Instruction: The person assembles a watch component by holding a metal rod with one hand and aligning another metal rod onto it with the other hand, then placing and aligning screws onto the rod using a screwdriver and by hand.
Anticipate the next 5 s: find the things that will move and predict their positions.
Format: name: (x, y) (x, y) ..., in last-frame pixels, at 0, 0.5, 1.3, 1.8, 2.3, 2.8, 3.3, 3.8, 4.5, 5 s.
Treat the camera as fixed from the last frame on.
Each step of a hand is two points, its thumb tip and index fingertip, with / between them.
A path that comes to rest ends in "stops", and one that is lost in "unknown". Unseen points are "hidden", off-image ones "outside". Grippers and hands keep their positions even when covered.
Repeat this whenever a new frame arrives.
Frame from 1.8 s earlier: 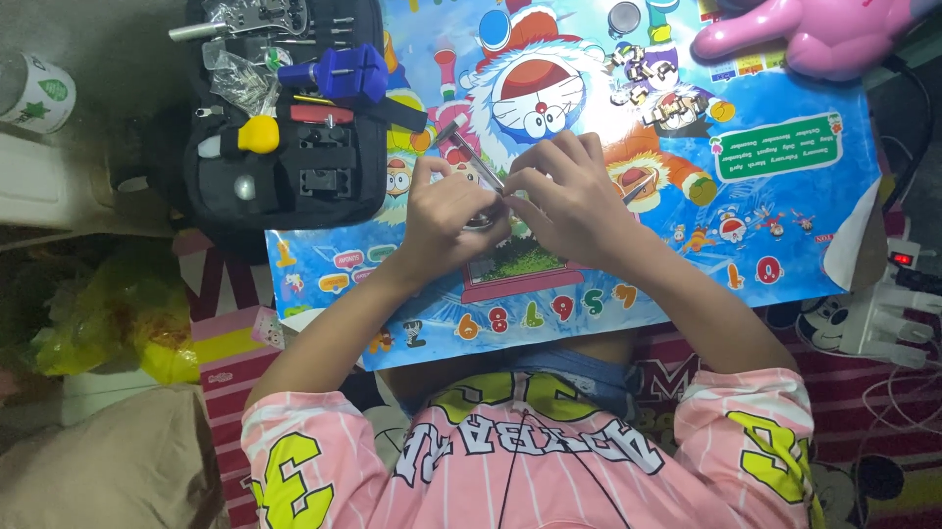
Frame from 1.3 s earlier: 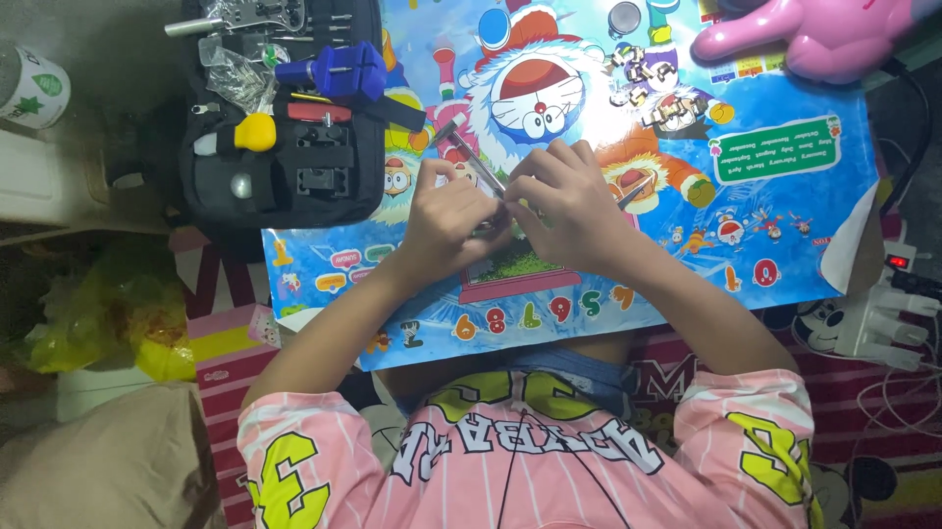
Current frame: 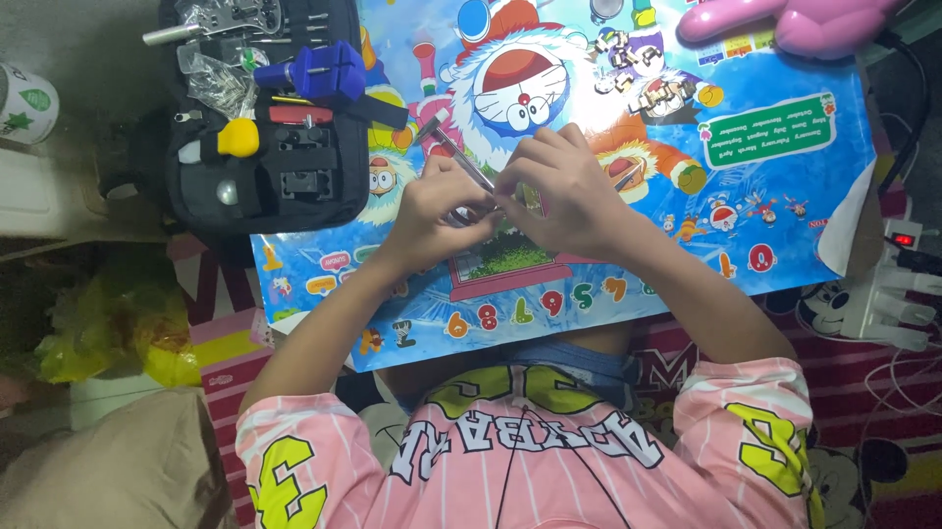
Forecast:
metal wristwatch: (468, 215) (472, 220) (479, 219) (484, 216) (479, 218) (469, 216) (454, 192) (454, 191) (447, 189) (454, 194)
left hand: (506, 210)/(498, 210) (513, 213)/(496, 218) (507, 204)/(490, 209) (493, 212)/(491, 212) (507, 214)/(494, 210) (507, 204)/(492, 207) (485, 197)/(484, 185) (490, 201)/(488, 193) (486, 195)/(487, 187) (486, 194)/(487, 192)
right hand: (499, 193)/(504, 190) (494, 201)/(505, 202) (504, 185)/(505, 188) (502, 192)/(511, 192) (504, 197)/(512, 201) (495, 193)/(505, 196) (572, 123)/(573, 129) (562, 142)/(561, 136) (560, 133)/(558, 140) (500, 195)/(496, 185)

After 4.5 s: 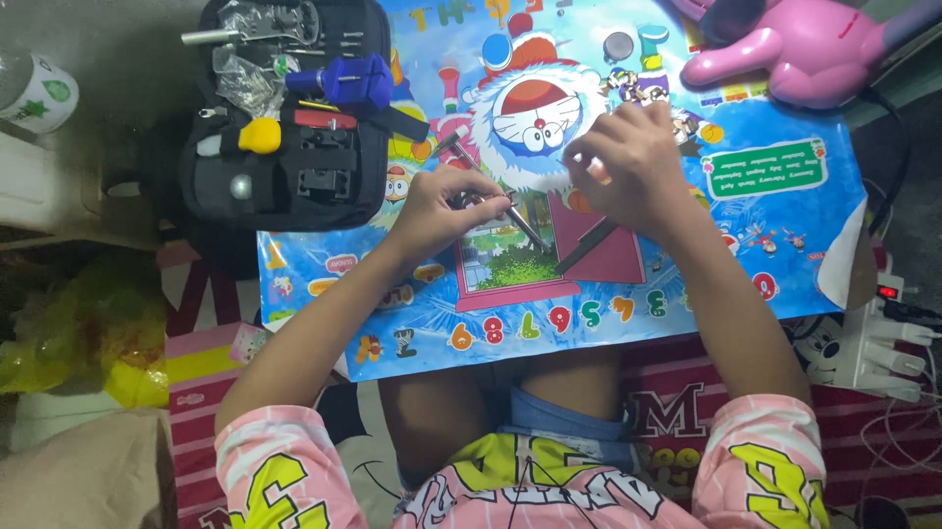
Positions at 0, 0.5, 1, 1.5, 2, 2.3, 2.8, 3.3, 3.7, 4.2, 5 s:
metal wristwatch: (467, 200) (473, 205) (450, 166) (453, 170) (453, 167) (451, 164) (460, 175) (464, 179) (459, 180) stops
left hand: (503, 207)/(505, 200) (502, 208)/(503, 207) (470, 160)/(477, 161) (455, 172)/(469, 152) (477, 170)/(469, 144) (476, 168)/(467, 144) (482, 176)/(484, 162) (490, 186)/(482, 167) stops
right hand: (573, 156)/(572, 162) (516, 208)/(515, 197) (644, 126)/(658, 123) (671, 121)/(683, 117) (659, 101)/(666, 82) (630, 121)/(634, 98) (631, 103)/(634, 89) (523, 166)/(509, 159) (511, 171)/(503, 165) stops

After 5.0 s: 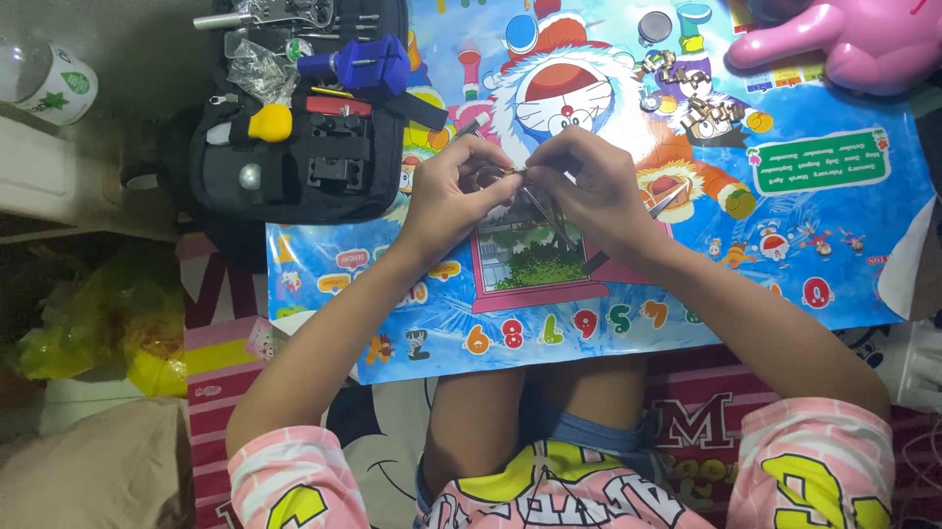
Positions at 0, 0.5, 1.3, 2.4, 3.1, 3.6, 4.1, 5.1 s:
left hand: (519, 182)/(510, 165) (517, 178)/(510, 160) (516, 174)/(510, 160) (516, 176)/(510, 161) (512, 173)/(507, 153) (511, 174)/(505, 155) (512, 177)/(504, 159) (529, 198)/(517, 184)
right hand: (536, 169)/(531, 163) (534, 166)/(531, 161) (528, 166)/(534, 160) (530, 171)/(530, 159) (601, 148)/(597, 130) (598, 140)/(592, 137) (589, 136)/(583, 118) (543, 167)/(533, 173)

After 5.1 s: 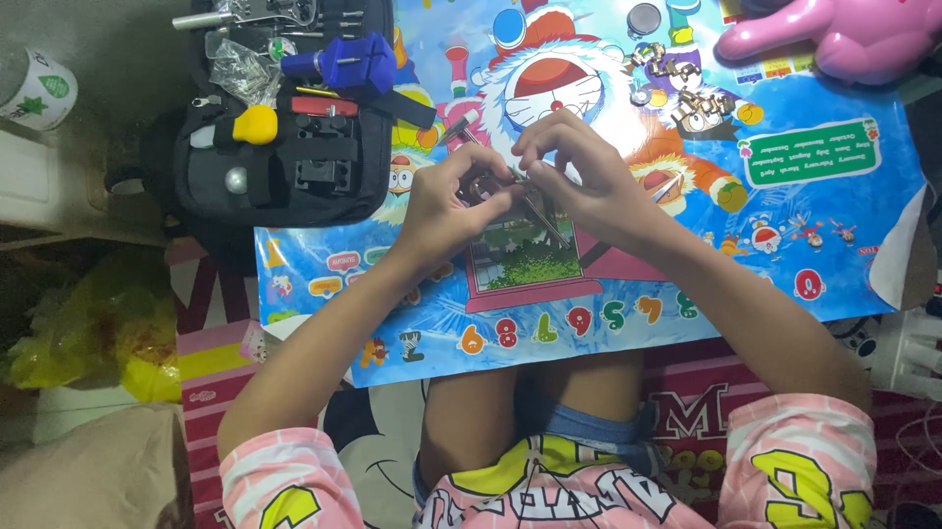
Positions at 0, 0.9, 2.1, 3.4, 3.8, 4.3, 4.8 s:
right hand: (530, 162)/(521, 168) (524, 169)/(521, 168) (523, 173)/(525, 182) (528, 184)/(519, 168) stops

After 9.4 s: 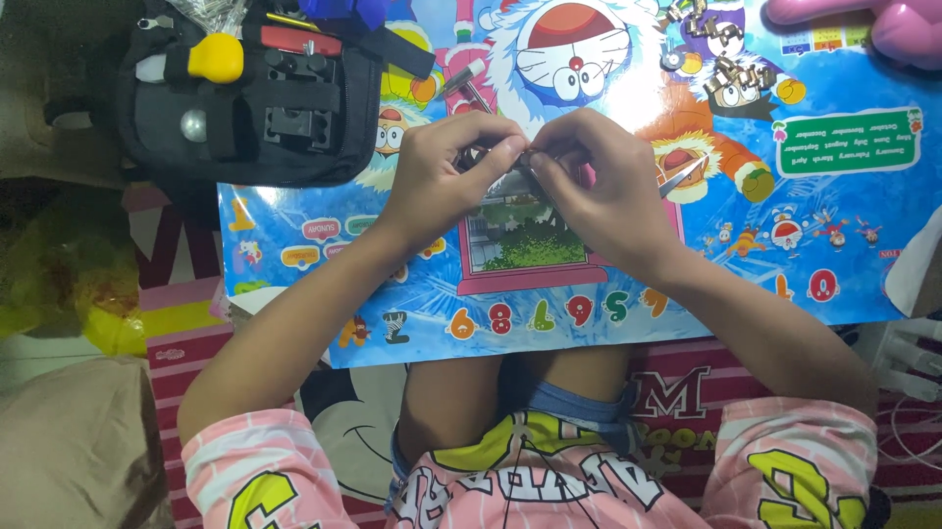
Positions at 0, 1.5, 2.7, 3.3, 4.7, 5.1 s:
metal wristwatch: (471, 156) (472, 156) (475, 152) (476, 151) (478, 145) (473, 131)
left hand: (516, 141)/(530, 141) (516, 143)/(529, 144) (511, 147)/(521, 146) (515, 146)/(524, 141) (520, 142)/(518, 121) (519, 126)/(503, 109)
right hand: (540, 156)/(531, 147) (544, 155)/(534, 146) (533, 167)/(534, 153) (535, 168)/(535, 155) (557, 144)/(548, 136) (552, 143)/(544, 137)

